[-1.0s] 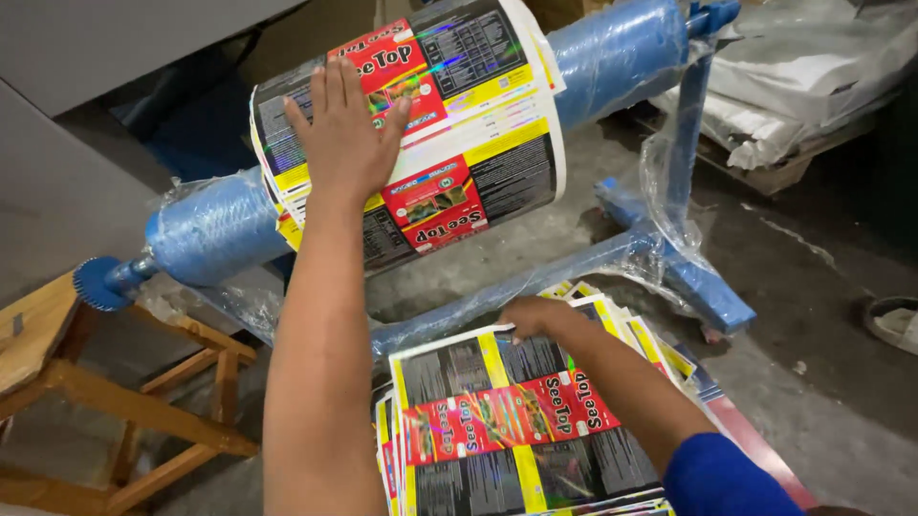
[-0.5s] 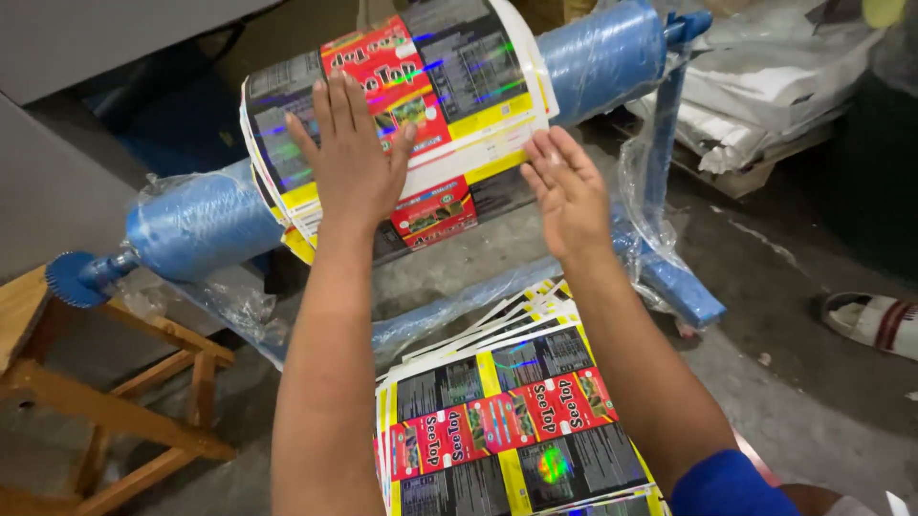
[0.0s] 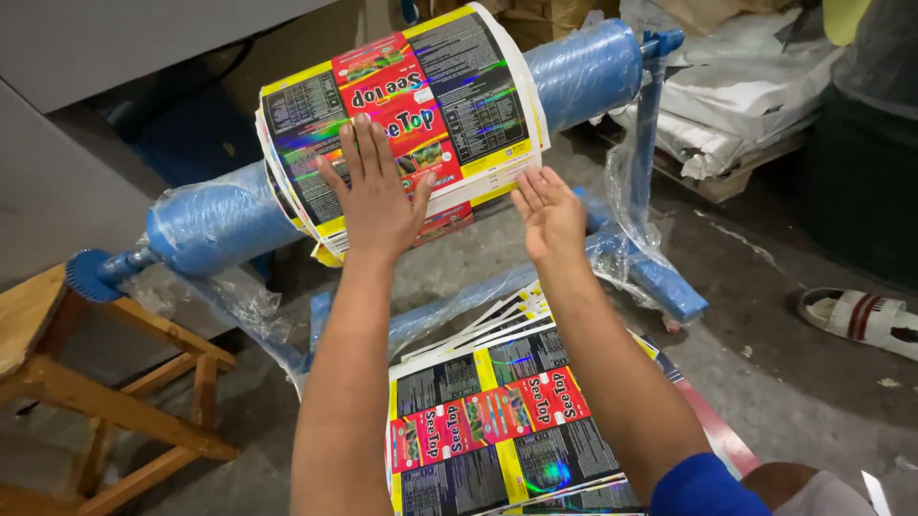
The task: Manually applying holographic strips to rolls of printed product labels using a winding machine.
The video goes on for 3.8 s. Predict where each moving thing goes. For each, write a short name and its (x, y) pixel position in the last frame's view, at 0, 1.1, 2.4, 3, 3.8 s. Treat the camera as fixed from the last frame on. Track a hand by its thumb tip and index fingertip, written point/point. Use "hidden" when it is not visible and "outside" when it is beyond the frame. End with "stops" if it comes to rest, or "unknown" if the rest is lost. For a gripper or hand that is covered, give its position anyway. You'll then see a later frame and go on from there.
roll of printed labels on blue roller: (402, 129) (405, 141) (404, 84) (398, 108) (405, 139)
printed holographic label sheet: (394, 103) (409, 156) (481, 304) (462, 307) (498, 378)
left hand: (432, 177)/(371, 126) (417, 195)/(370, 142) (371, 100)/(337, 82) (511, 93)/(450, 31) (461, 82)/(413, 44)
right hand: (544, 179)/(547, 165) (537, 201)/(532, 201) (638, 299)/(614, 286) (576, 325)/(560, 320) (564, 329)/(554, 323)

